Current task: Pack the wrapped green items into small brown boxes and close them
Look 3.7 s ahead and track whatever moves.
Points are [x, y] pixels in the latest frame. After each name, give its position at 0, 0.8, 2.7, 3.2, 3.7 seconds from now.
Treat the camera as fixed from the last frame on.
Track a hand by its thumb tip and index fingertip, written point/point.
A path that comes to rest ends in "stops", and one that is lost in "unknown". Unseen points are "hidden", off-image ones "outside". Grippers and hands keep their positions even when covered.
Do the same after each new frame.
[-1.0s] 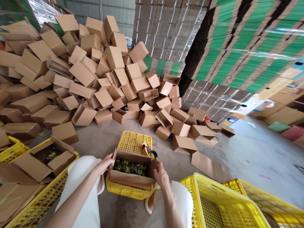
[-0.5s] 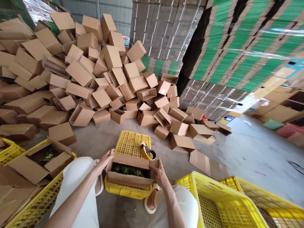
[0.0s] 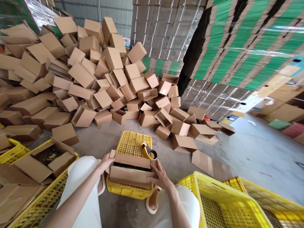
left hand: [115, 159]/[116, 151] [117, 153]/[116, 152] [112, 153]/[115, 155] unknown
right hand: [148, 179]/[150, 165] [148, 173]/[146, 167] [158, 168]/[154, 166] [147, 187]/[146, 175] [140, 179]/[144, 154]

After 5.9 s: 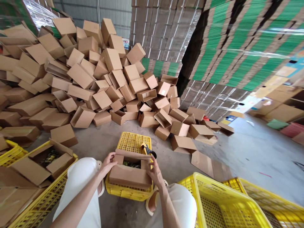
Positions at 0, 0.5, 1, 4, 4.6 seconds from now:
left hand: [117, 161]/[117, 154] [114, 160]/[116, 156] [115, 159]/[115, 159] [109, 167]/[109, 165] [110, 164]/[111, 163]
right hand: [148, 170]/[149, 157] [147, 168]/[145, 166] [147, 169]/[148, 165] [155, 177]/[157, 166] [145, 182]/[156, 167]

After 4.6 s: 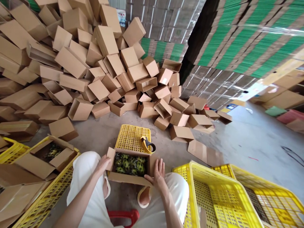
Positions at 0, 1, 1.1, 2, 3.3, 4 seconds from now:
left hand: [111, 160]/[112, 158] [128, 171]/[132, 161] [130, 173]/[132, 162] [115, 154]/[121, 156] [122, 160]/[119, 154] [122, 163]/[122, 156]
right hand: [145, 173]/[156, 160] [139, 165]/[133, 160] [141, 164]/[136, 162] [149, 162]/[148, 160] [138, 161]/[138, 161] [143, 167]/[143, 164]

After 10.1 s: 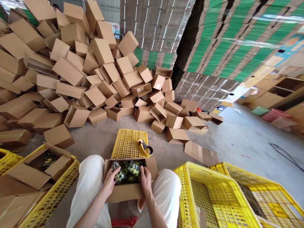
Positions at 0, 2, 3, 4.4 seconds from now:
plastic-wrapped green item: [117, 172] [125, 165] hidden [124, 168]
left hand: [118, 165]/[118, 164] [124, 161]/[122, 153] unknown

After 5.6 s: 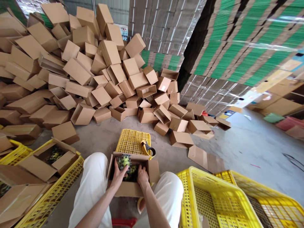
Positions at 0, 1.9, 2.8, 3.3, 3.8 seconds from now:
left hand: [127, 164]/[115, 157] [126, 172]/[122, 157] [126, 170]/[124, 159] [132, 177]/[134, 169] [131, 172]/[130, 177]
right hand: [138, 175]/[137, 166] [127, 171]/[130, 167] [144, 172]/[141, 171] [144, 168]/[143, 168] [136, 175]/[138, 167]

